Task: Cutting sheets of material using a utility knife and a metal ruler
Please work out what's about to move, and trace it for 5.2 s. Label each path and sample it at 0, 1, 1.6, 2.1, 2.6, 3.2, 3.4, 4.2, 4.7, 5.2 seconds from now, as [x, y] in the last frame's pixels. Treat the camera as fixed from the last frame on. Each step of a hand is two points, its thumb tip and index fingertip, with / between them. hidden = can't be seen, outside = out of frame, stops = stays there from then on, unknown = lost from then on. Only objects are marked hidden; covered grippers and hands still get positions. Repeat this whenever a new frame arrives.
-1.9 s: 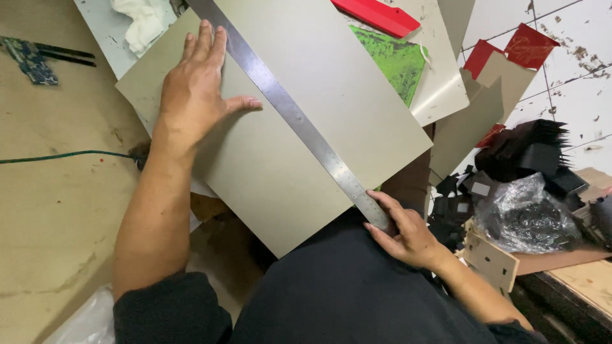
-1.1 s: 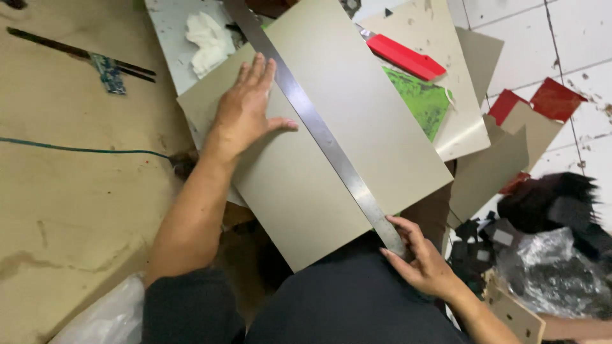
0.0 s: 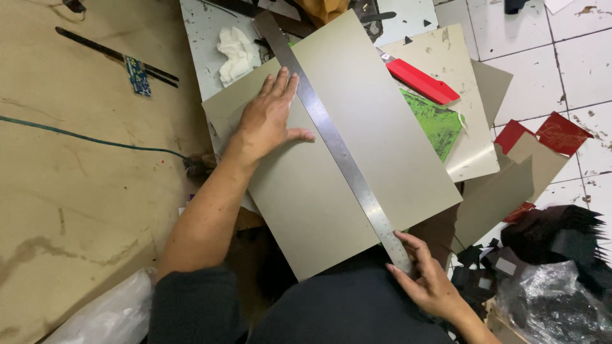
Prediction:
red utility knife: [419, 79] [419, 79] [413, 71] [337, 80] [307, 65] [340, 128] [382, 195] [439, 221] [307, 56] [306, 69]
left hand: [315, 140]/[293, 73] [336, 144]/[294, 75] [339, 156]/[298, 85] [339, 160]/[299, 87] [339, 162]/[297, 87] [336, 158]/[299, 86] [346, 162]/[300, 87] [344, 161]/[300, 85] [339, 160]/[299, 86] [342, 156]/[301, 84]
right hand: [392, 270]/[397, 233] [393, 270]/[395, 233] [410, 84]/[417, 58] [351, 99]/[339, 68] [319, 86]/[309, 55] [364, 154]/[342, 124] [409, 235]/[384, 190] [458, 273]/[444, 223] [316, 74]/[308, 52] [322, 91]/[310, 73]

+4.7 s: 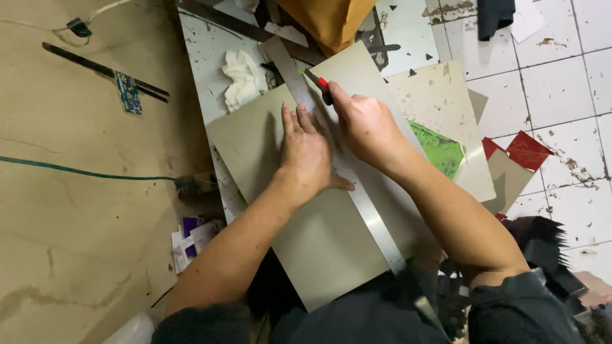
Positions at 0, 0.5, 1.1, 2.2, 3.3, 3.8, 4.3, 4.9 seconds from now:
red utility knife: [329, 94] [327, 106] [431, 286] [319, 85] [430, 290] [450, 237] [317, 85] [360, 164]
left hand: [354, 193]/[313, 118] [357, 189]/[316, 117] [356, 189]/[312, 108] [353, 188]/[314, 115] [356, 188]/[307, 106] [353, 188]/[310, 110] [349, 186]/[311, 114] [351, 185]/[310, 108]
right hand: [337, 112]/[329, 90] [342, 128]/[330, 109] [450, 337]/[435, 284] [329, 109]/[319, 85] [448, 341]/[436, 291] [468, 279]/[456, 235] [326, 104]/[319, 83] [375, 195]/[359, 157]

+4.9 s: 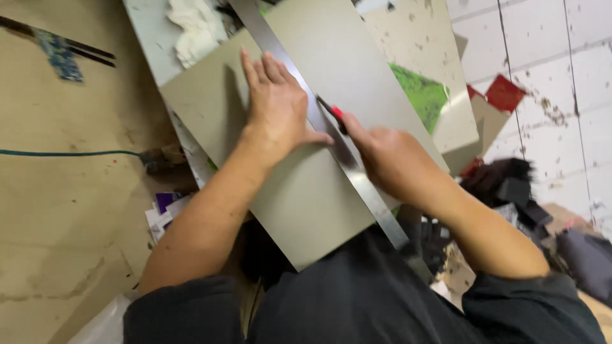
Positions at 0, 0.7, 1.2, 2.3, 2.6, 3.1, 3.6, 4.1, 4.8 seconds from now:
red utility knife: [342, 120] [438, 229] [288, 30] [409, 230] [414, 240] [382, 121] [279, 26] [323, 93] [412, 237]
right hand: [361, 153]/[341, 113] [463, 279]/[444, 229] [303, 60]/[288, 30] [429, 273]/[415, 227] [433, 282]/[420, 239] [402, 159]/[386, 117] [297, 55]/[279, 25] [343, 122]/[322, 91] [432, 280]/[417, 236]

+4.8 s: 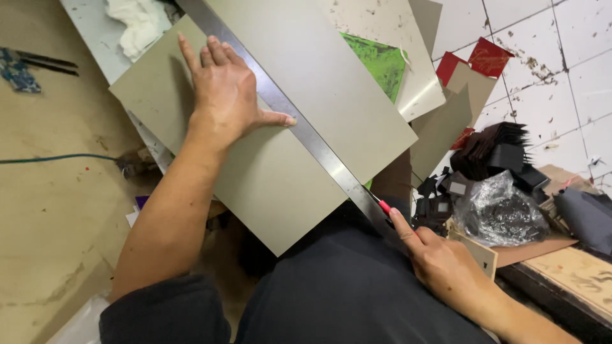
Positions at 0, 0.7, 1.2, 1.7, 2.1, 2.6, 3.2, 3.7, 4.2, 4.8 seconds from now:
red utility knife: [390, 212] [232, 20] [212, 9] [346, 160] [388, 210] [398, 159] outside [269, 76] [383, 201] [388, 140]
left hand: [299, 127]/[223, 45] [290, 126]/[225, 48] [288, 122]/[223, 46] [297, 125]/[225, 44] [297, 124]/[221, 39] [295, 123]/[224, 44] [286, 121]/[225, 43] [285, 119]/[221, 42] [297, 121]/[219, 35] [294, 120]/[219, 38]
right hand: [414, 253]/[394, 211] [260, 49]/[231, 23] [237, 36]/[216, 12] [373, 196]/[345, 153] [410, 252]/[391, 208] [417, 204]/[399, 161] [228, 26]/[209, 3] [295, 106]/[268, 74] [405, 240]/[386, 196] [410, 185]/[392, 135]

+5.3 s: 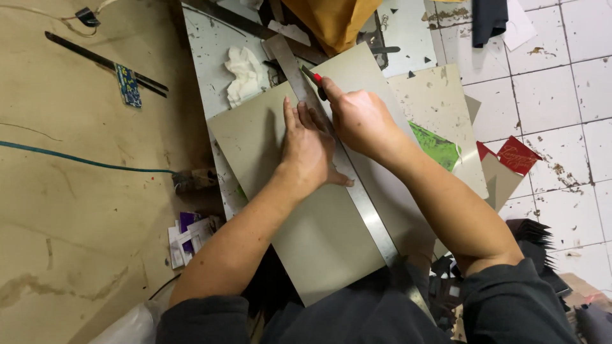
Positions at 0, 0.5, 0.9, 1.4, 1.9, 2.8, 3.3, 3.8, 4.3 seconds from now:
red utility knife: [322, 85] [332, 111] [387, 210] [429, 293] [380, 147] [353, 145] [416, 263] [429, 289] [456, 190]
left hand: [354, 189]/[317, 116] [353, 186]/[315, 116] [358, 187]/[315, 109] [356, 185]/[311, 104] [352, 189]/[315, 113] [344, 179]/[313, 109] [356, 183]/[311, 103] [355, 184]/[311, 102] [355, 186]/[315, 111]
right hand: [336, 109]/[323, 86] [347, 136]/[333, 112] [414, 250]/[390, 206] [454, 342]/[434, 290] [395, 176]/[382, 144] [373, 170]/[350, 142] [443, 307]/[421, 259] [448, 334]/[434, 285] [438, 209]/[453, 200]

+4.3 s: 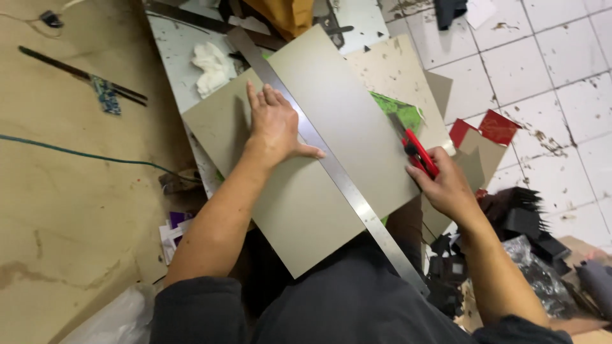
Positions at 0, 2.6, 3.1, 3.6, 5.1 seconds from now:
long metal ruler: [323, 155] [323, 155] [323, 147] [394, 154] [433, 87]
red utility knife: [419, 151] [508, 336] [412, 254] [495, 276] [381, 114]
grey-beige board sheet: [287, 161] [298, 186] [284, 176] [284, 170] [301, 182]
grey-beige board piece: [349, 129] [463, 192] stops
left hand: [325, 160]/[278, 94] [325, 169]/[295, 123] [263, 195]/[223, 183] [248, 188]/[232, 186] [255, 210]/[249, 206]
right hand: [405, 171]/[418, 161] [480, 325]/[480, 337] [401, 265]/[416, 254] [473, 276]/[485, 255] [381, 128]/[393, 107]

